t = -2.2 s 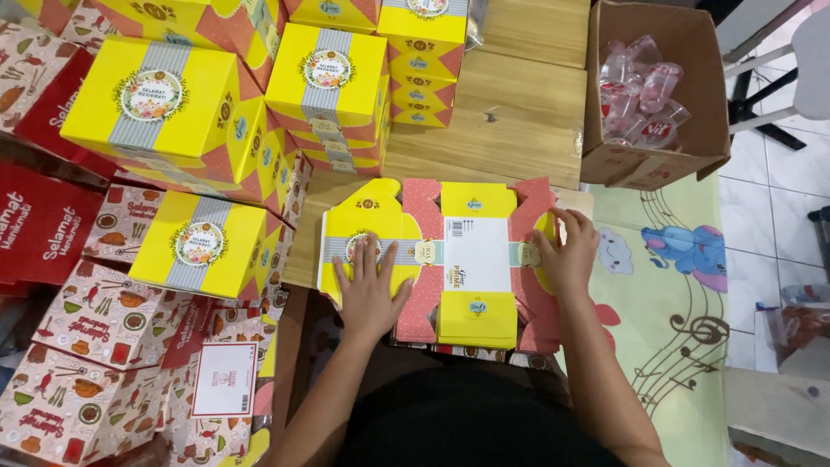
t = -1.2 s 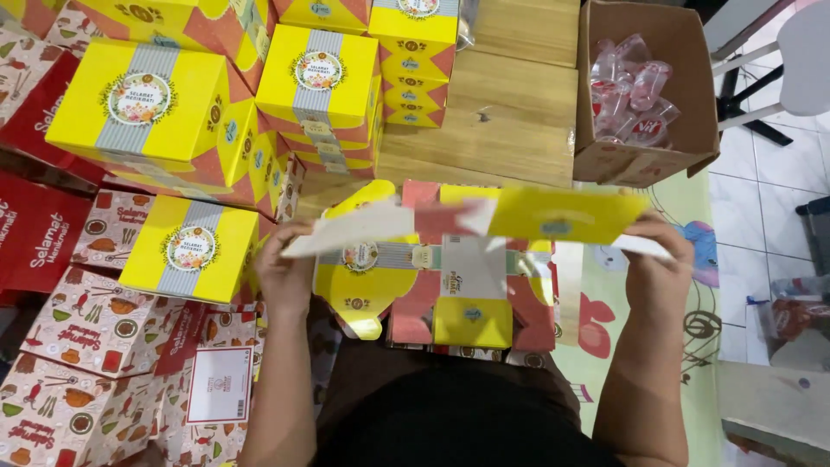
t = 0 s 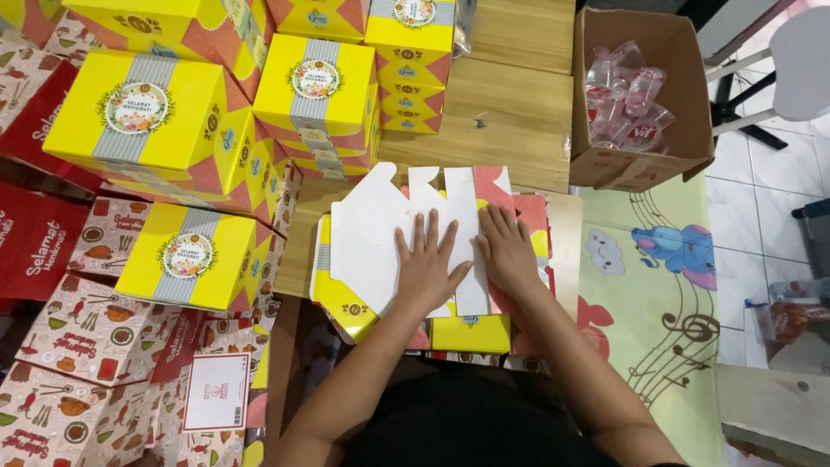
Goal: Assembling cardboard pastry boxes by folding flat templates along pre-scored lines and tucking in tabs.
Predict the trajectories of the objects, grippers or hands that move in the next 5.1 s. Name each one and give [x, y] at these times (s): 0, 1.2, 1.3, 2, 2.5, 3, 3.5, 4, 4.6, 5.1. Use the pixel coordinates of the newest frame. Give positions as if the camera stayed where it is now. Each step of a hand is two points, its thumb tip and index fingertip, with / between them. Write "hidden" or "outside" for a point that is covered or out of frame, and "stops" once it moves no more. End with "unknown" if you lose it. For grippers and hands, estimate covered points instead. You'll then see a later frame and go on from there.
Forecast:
yellow and pink cardboard pastry box: [425, 241] [432, 241] [427, 241] [408, 238] [409, 241] [410, 241] [409, 242] [405, 243] [421, 237] [429, 238]
left hand: [471, 258]/[454, 222] [486, 272]/[494, 249] [492, 266]/[486, 235] [397, 253]/[392, 240] [412, 262]/[395, 237] [402, 242]/[375, 213] [404, 232]/[370, 207] [369, 243]/[368, 230] [421, 247]/[420, 200] [426, 251]/[435, 212]
right hand: [479, 235]/[480, 213] [523, 240]/[540, 213] [526, 239]/[524, 214] [418, 266]/[410, 243] [425, 270]/[418, 243] [423, 271]/[417, 244] [423, 272]/[416, 245] [408, 272]/[414, 231] [487, 257]/[472, 229] [457, 262]/[453, 239]

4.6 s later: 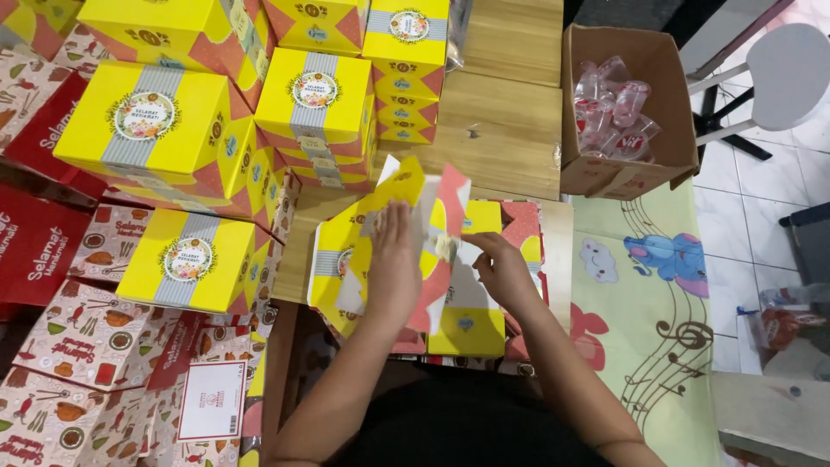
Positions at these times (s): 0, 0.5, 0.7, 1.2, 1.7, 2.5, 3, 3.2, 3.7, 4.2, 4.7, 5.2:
yellow and pink cardboard pastry box: [412, 244] [421, 245] [419, 243] [420, 243] [420, 243] [431, 243] [451, 242] [449, 240] [448, 245] [449, 241] [447, 231] [445, 232]
left hand: [412, 253]/[411, 207] [418, 258]/[426, 219] [430, 247]/[423, 223] [423, 261]/[422, 229] [425, 270]/[432, 237] [353, 248]/[357, 214] [372, 299]/[389, 289] [376, 273]/[374, 243] [392, 287]/[414, 264] [430, 276]/[424, 280] [434, 235]/[428, 203] [402, 195]/[395, 179]
right hand: [477, 262]/[462, 236] [448, 268]/[444, 246] [437, 268]/[439, 239] [434, 272]/[434, 246] [436, 272]/[434, 247] [473, 280]/[465, 258] [550, 314]/[533, 281] [541, 288]/[535, 266] [533, 249]/[539, 233] [492, 332]/[496, 270] [482, 249]/[506, 208] [460, 267]/[489, 210]

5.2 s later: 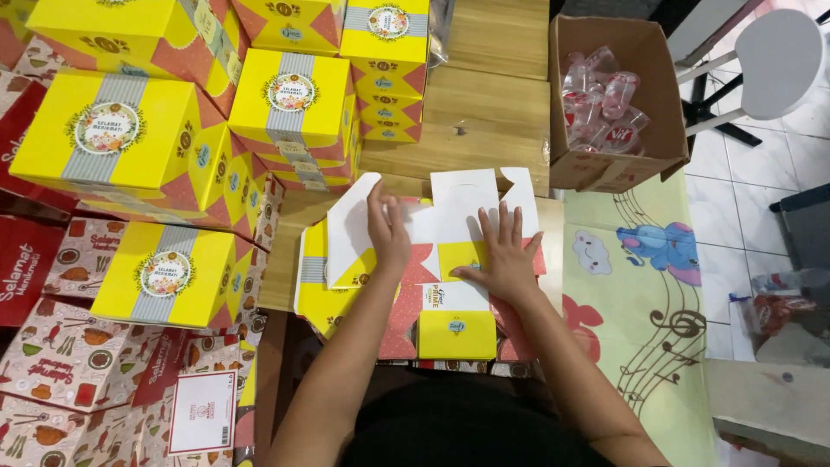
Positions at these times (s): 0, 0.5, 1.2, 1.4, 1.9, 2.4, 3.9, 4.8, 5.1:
yellow and pink cardboard pastry box: [436, 233] [437, 232] [436, 236] [436, 236] [434, 236] [436, 238] [426, 237] [391, 230] [391, 223]
left hand: [391, 198]/[383, 181] [452, 212]/[429, 190] [450, 233]/[465, 218] [463, 236]/[466, 214] [462, 234]/[467, 211] [461, 235]/[465, 213] [345, 232]/[362, 216] [406, 258]/[417, 240] [421, 260]/[429, 254]
right hand: [453, 268]/[480, 210] [453, 267]/[479, 211] [452, 262]/[469, 223] [466, 245]/[472, 220] [503, 200]/[532, 179] [516, 219]/[517, 212] [513, 217]/[511, 206] [492, 265]/[491, 263] [470, 257]/[474, 259]

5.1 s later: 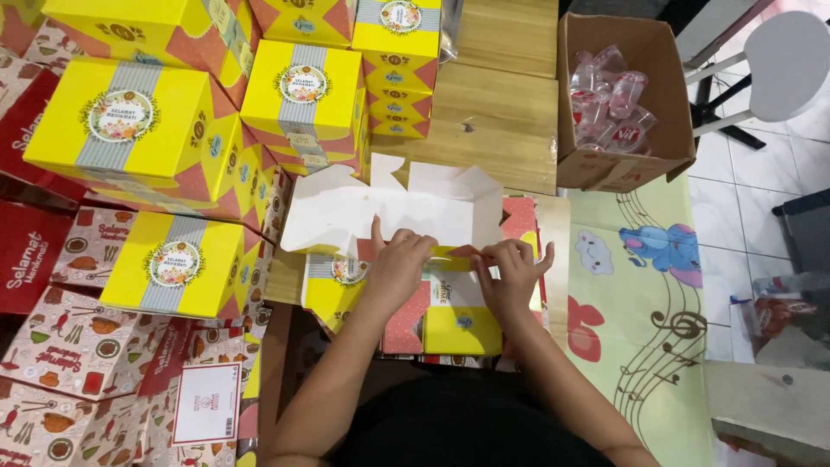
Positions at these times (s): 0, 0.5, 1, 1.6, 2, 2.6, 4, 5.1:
yellow and pink cardboard pastry box: [397, 215] [388, 215] [396, 208] [397, 210] [398, 210] [402, 208] [438, 223] [431, 224]
left hand: [426, 253]/[433, 248] [370, 271]/[388, 242] [414, 254]/[418, 250] [426, 253]/[421, 249] [429, 257]/[420, 253] [428, 263]/[446, 254] [420, 273]/[417, 257] [363, 290]/[380, 283]
right hand: [474, 252]/[479, 254] [458, 253]/[454, 253] [450, 256]/[455, 260] [447, 258]/[454, 263] [447, 258]/[453, 264] [452, 266]/[451, 258] [477, 284]/[457, 272] [431, 257]/[423, 260]

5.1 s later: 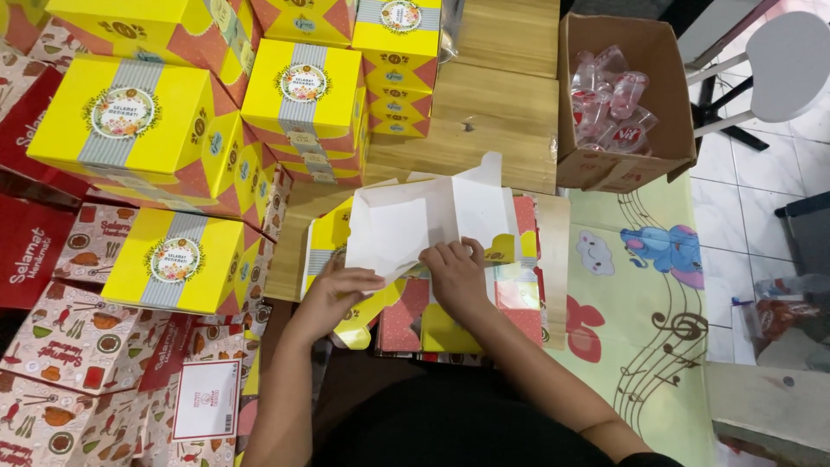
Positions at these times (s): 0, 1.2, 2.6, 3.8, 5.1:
yellow and pink cardboard pastry box: [432, 226] [438, 225] [431, 249] [426, 243] [432, 222]
left hand: [363, 292]/[381, 285] [419, 268]/[414, 258] [375, 232]/[372, 207] [387, 280]/[381, 242] [355, 173]/[369, 156]
right hand: [432, 259]/[424, 261] [431, 264]/[421, 261] [473, 275]/[457, 258] [481, 268]/[480, 232] [521, 178]/[520, 148]

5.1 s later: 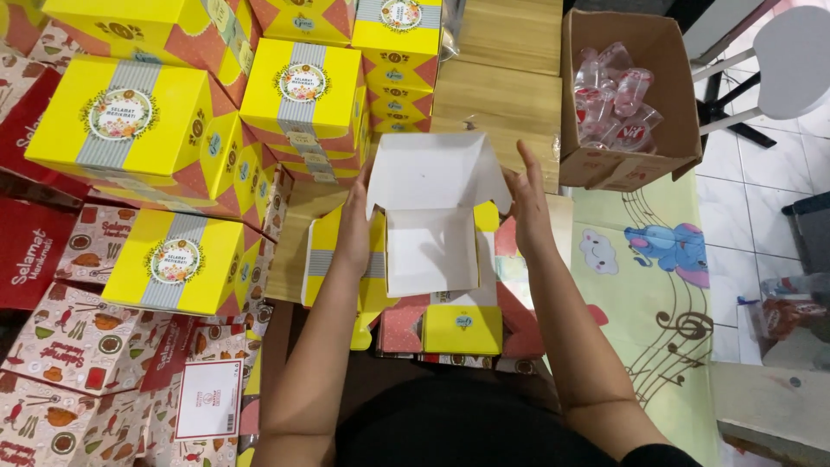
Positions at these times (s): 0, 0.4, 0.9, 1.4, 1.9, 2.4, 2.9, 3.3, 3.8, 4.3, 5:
yellow and pink cardboard pastry box: [433, 221] [441, 253] [441, 253] [440, 254] [439, 249] [440, 245] [439, 248] [435, 247] [439, 237] stops
left hand: [356, 172]/[370, 155] [377, 269]/[396, 230] [394, 269]/[396, 222] [386, 266]/[403, 221] [404, 276]/[400, 224] [391, 267]/[394, 215] [392, 276]/[393, 231] [387, 286]/[385, 225] [397, 278]/[401, 261] [397, 280]/[400, 268] [395, 283]/[401, 272]
right hand: [522, 177]/[521, 146] [499, 252]/[483, 231] [483, 256]/[486, 227] [481, 263]/[482, 226] [478, 269]/[480, 226] [481, 260]/[484, 215] [477, 262]/[476, 234] [481, 276]/[473, 235] [481, 273]/[481, 259] [479, 271]/[475, 266] [478, 271]/[476, 267]

